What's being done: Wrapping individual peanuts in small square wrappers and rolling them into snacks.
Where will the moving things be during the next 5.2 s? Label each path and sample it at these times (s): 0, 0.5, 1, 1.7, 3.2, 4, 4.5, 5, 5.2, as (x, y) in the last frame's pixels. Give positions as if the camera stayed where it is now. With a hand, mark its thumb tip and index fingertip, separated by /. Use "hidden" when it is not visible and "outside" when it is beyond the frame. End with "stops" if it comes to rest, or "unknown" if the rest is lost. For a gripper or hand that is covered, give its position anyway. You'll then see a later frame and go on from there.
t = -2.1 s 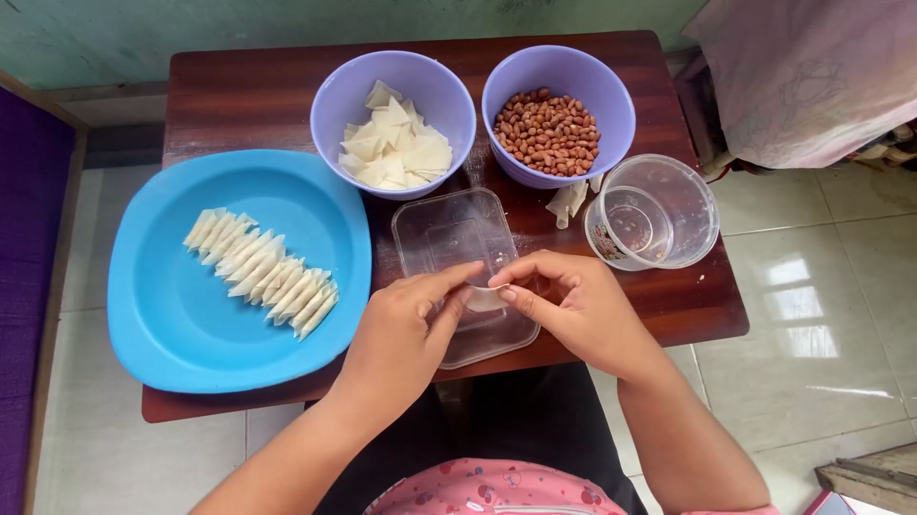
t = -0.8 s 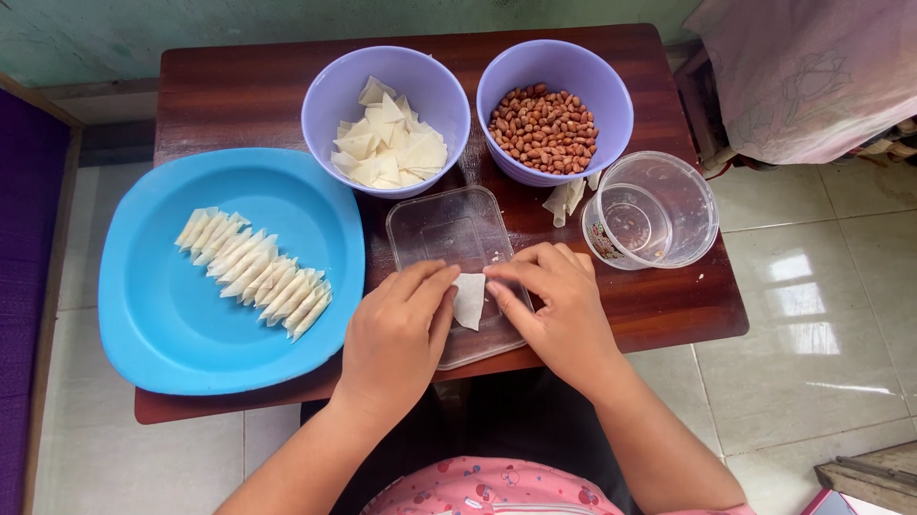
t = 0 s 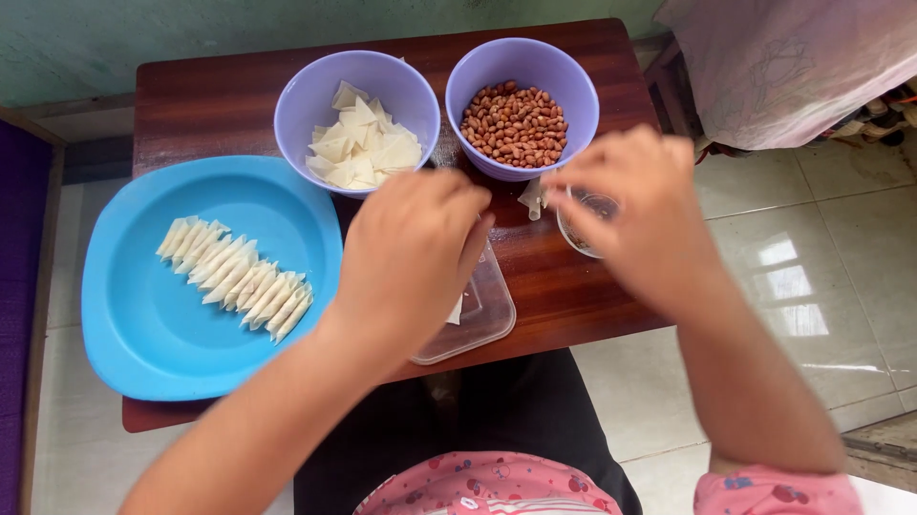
white square pastry wrapper: (456, 310) (456, 310) (456, 310) (456, 310) (438, 295) stops
left hand: (481, 214)/(480, 214) (475, 128)/(492, 140) (468, 113)/(484, 135) (474, 125)/(484, 128) (439, 337)/(435, 308) (438, 332)/(435, 324) stops
right hand: (547, 200)/(541, 183) (539, 116)/(536, 135) (538, 114)/(539, 137) (507, 138)/(522, 138) (460, 313)/(465, 314) (451, 314)/(446, 307) (448, 319)/(446, 317) (445, 328)/(442, 320) (447, 335)/(439, 322)

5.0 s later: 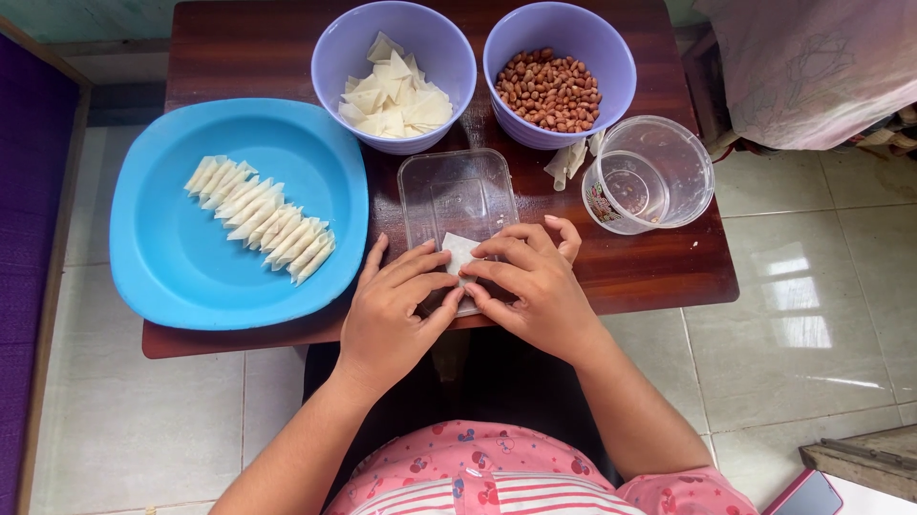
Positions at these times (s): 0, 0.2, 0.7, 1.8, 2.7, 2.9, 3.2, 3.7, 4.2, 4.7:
left hand: (461, 290)/(455, 283) (460, 288)/(454, 284) (460, 282)/(450, 283) (460, 285)/(453, 269) (454, 283)/(450, 274) (456, 284)/(450, 273) (457, 286)/(451, 274) (458, 278)/(452, 268) (459, 275)/(449, 273) (449, 268)/(445, 266)

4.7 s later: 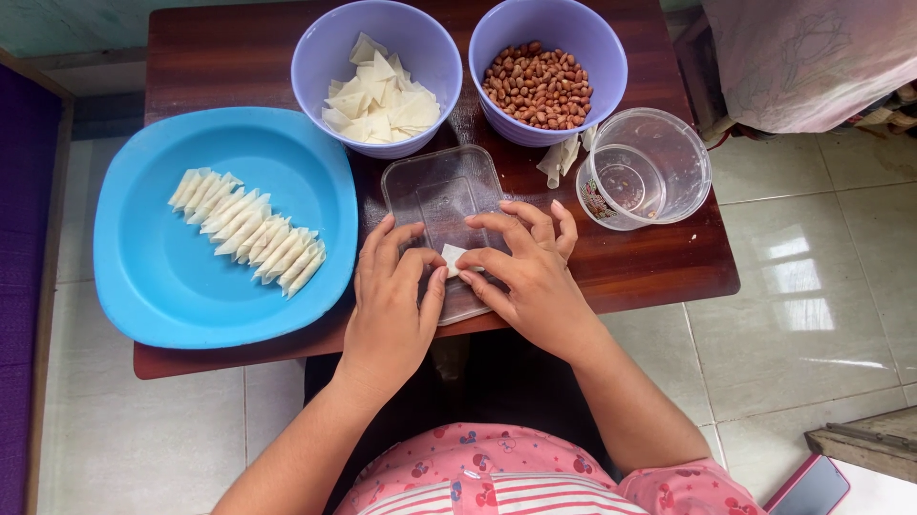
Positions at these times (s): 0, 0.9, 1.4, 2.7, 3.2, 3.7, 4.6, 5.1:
left hand: (442, 273)/(438, 270) (451, 279)/(445, 274) (450, 282)/(446, 267) (451, 282)/(451, 270) (459, 283)/(459, 275) (463, 285)/(462, 268) (454, 278)/(454, 265) (455, 275)/(453, 262)

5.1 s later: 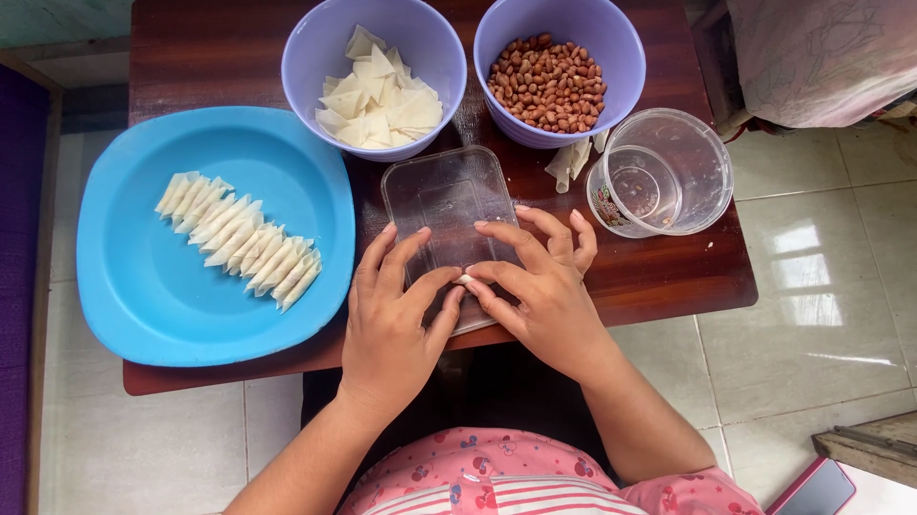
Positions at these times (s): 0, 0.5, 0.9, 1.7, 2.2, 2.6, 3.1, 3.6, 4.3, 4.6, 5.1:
white square pastry wrapper: (464, 279) (479, 286) (474, 293) (463, 307) (446, 332) (363, 353) (182, 274) (166, 215) (185, 220) (182, 217) (172, 211)
left hand: (457, 287)/(455, 274) (462, 296)/(462, 284) (468, 302)/(468, 290) (477, 321)/(469, 305) (456, 347)/(452, 310) (371, 360)/(355, 334) (187, 281)/(168, 262) (165, 220)/(163, 211) (173, 218)/(181, 219) (177, 224)/(177, 219) (177, 226)/(165, 217)
right hand: (471, 282)/(473, 275) (471, 291)/(472, 285) (478, 293)/(475, 296) (478, 311)/(475, 309) (460, 334)/(457, 327) (379, 361)/(364, 344) (188, 277)/(182, 264) (169, 214)/(162, 210) (193, 210)/(191, 206) (192, 210)/(190, 204) (186, 211)/(175, 205)

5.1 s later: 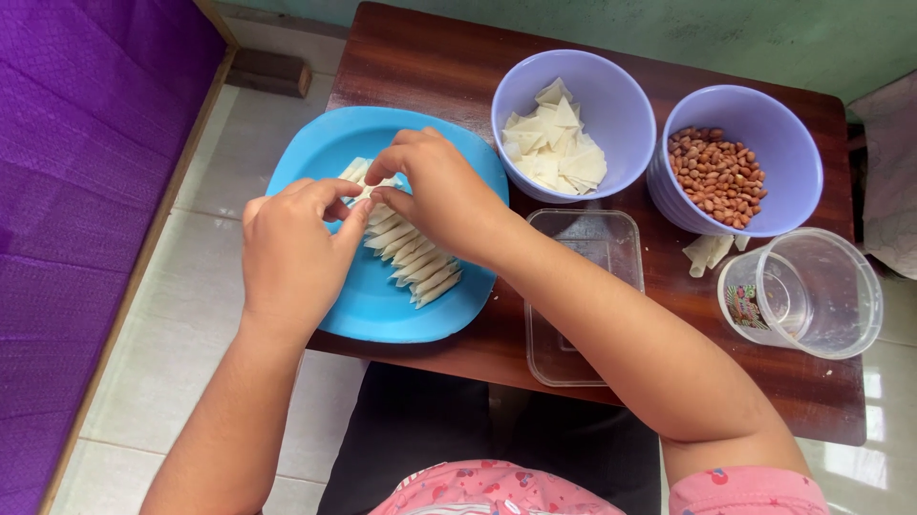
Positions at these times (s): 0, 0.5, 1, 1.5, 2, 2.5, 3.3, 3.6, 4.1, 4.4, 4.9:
white folded pastry wrapper: hidden hidden hidden (555, 115) (574, 99) (586, 87) (589, 320) (592, 323) (587, 311) (584, 309) (599, 314)
left hand: (366, 205)/(358, 194) (522, 176)/(516, 167) (512, 129)/(515, 144) (547, 115)/(549, 89) (571, 100)/(583, 71) (596, 101)/(607, 11) (601, 359)/(607, 333) (595, 342)/(598, 324) (590, 327)/(586, 311) (583, 326)/(588, 310) (621, 340)/(628, 318)
right hand: (377, 195)/(372, 187) (609, 133)/(604, 112) (585, 136)/(573, 144) (571, 112)/(563, 110) (607, 86)/(592, 76) (628, 76)/(609, 53) (628, 327)/(605, 302) (638, 324)/(629, 304) (609, 334)/(611, 302) (609, 343)/(609, 325) (646, 359)/(643, 341)

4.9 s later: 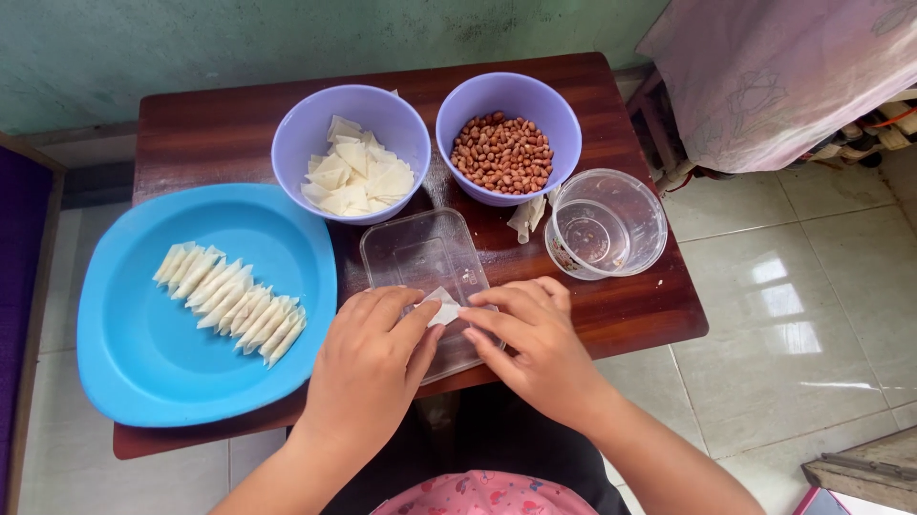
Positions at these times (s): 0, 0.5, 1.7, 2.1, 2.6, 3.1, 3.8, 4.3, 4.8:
left hand: (438, 326)/(436, 305) (479, 200)/(486, 194) (488, 161)/(498, 168) (488, 161)/(498, 161) (482, 162)/(488, 169) (492, 163)/(489, 169) (457, 317)/(450, 312) (428, 321)/(435, 315) (428, 329)/(431, 317)
right hand: (469, 334)/(461, 319) (577, 203)/(564, 193) (543, 164)/(545, 159) (539, 173)/(545, 163) (532, 176)/(534, 161) (522, 183)/(520, 175) (492, 307)/(499, 300) (445, 326)/(442, 317) (442, 332)/(435, 325)

